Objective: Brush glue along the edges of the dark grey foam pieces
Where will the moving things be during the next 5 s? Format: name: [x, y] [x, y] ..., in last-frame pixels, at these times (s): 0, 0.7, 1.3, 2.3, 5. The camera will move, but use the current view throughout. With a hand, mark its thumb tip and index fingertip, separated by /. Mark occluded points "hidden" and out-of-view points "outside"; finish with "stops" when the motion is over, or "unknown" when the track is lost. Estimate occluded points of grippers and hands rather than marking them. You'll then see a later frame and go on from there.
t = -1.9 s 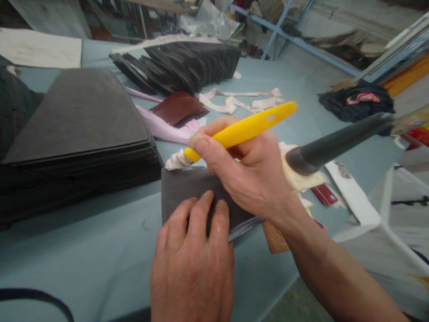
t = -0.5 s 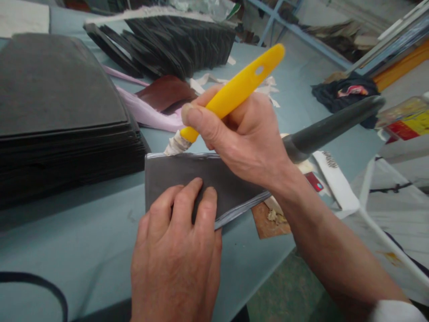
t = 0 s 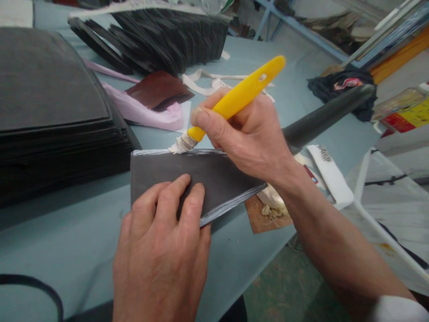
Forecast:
yellow-handled glue brush: [227, 106] [270, 116] [304, 133] outside hidden
dark grey tapered foam piece: [200, 180] [200, 180] [200, 180] [206, 175] outside
left hand: [196, 219]/[199, 189] [201, 216]/[199, 187] [201, 213]/[200, 186] [204, 224]/[190, 183] unknown
right hand: [181, 112]/[195, 133] [229, 126]/[234, 142] [266, 139]/[266, 145] [402, 237]/[362, 230] unknown

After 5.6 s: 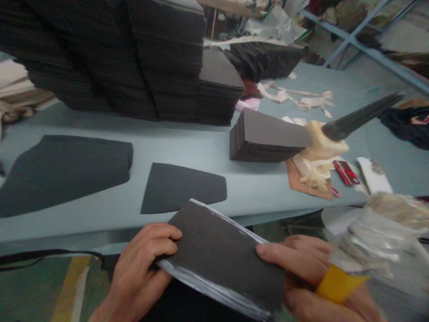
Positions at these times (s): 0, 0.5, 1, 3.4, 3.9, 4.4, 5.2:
yellow-handled glue brush: [349, 273] [332, 238] [262, 199] [245, 190] [247, 185] [243, 186] [240, 188]
dark grey tapered foam piece: [221, 258] [233, 237] [197, 195] [184, 182] [190, 181] [189, 183] [187, 185]
left hand: [167, 246]/[173, 258] [180, 247]/[178, 241] [159, 204]/[150, 210] [155, 186]/[143, 193] [158, 177]/[146, 190] [155, 182]/[143, 192] [154, 186]/[146, 193]
right hand: [285, 272]/[255, 254] [276, 240]/[302, 260] [237, 202]/[250, 205] [229, 188]/[233, 194] [227, 185]/[236, 189] [225, 187]/[235, 191] [223, 190]/[232, 193]

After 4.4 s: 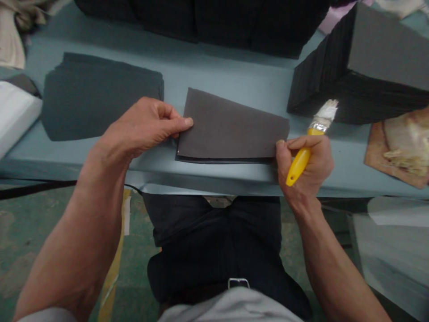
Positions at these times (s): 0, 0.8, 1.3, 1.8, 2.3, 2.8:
left hand: [188, 124]/[175, 134] [187, 130]/[177, 138] [186, 131]/[177, 139] stops
right hand: [279, 142]/[291, 148] [273, 145]/[287, 151] [273, 146]/[285, 152] stops

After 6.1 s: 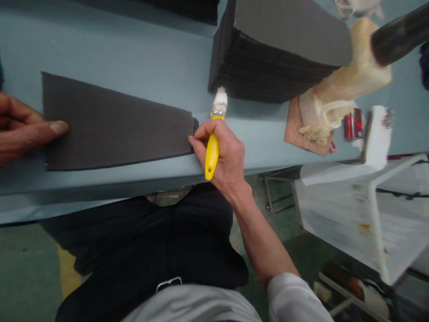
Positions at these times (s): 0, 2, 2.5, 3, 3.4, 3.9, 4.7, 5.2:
dark grey tapered foam piece: [121, 127] [121, 127] [120, 127] [130, 133] [126, 134] [124, 133] [125, 135] [117, 130]
right hand: [193, 138]/[197, 141] [193, 140]/[195, 144] [193, 141]/[193, 145] [192, 148]/[194, 143] stops

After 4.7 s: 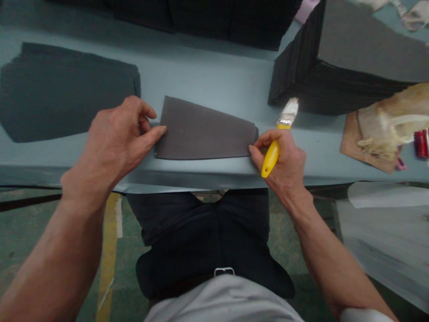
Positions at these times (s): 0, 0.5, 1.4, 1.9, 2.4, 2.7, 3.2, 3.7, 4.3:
yellow-handled glue brush: [280, 138] [277, 138] [277, 136] [281, 153] [239, 169] [234, 170] [228, 171] [224, 174] [221, 168]
left hand: [163, 130]/[153, 118] [228, 164]/[233, 140] [213, 174]/[220, 146] [212, 176]/[219, 146] [212, 182]/[218, 147] [211, 184]/[219, 149] [204, 179]/[206, 145] [202, 174]/[204, 145] [191, 169]/[201, 145]
right hand: [251, 148]/[258, 143] [252, 147]/[257, 142] [253, 144]/[257, 141] [252, 157]/[255, 155] [219, 179]/[223, 173] [209, 184]/[214, 179] [209, 183]/[213, 178] [206, 185]/[210, 178] [203, 181]/[207, 172]

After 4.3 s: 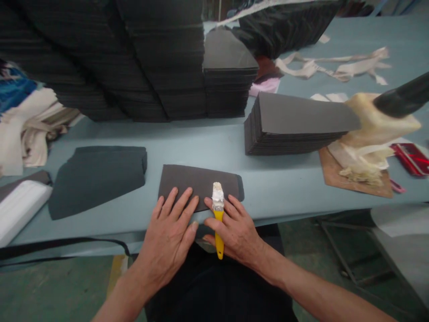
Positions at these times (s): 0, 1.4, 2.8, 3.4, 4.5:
yellow-handled glue brush: [219, 218] [220, 192] [219, 186] [219, 186] [201, 188]
left hand: [190, 223]/[198, 198] [203, 189]/[202, 168] [205, 187]/[212, 170] [192, 184]/[181, 164] [182, 186]/[182, 167]
right hand: [204, 234]/[206, 224] [200, 205]/[205, 191] [212, 194]/[205, 185] [210, 195]/[207, 185] [192, 201]/[187, 187]

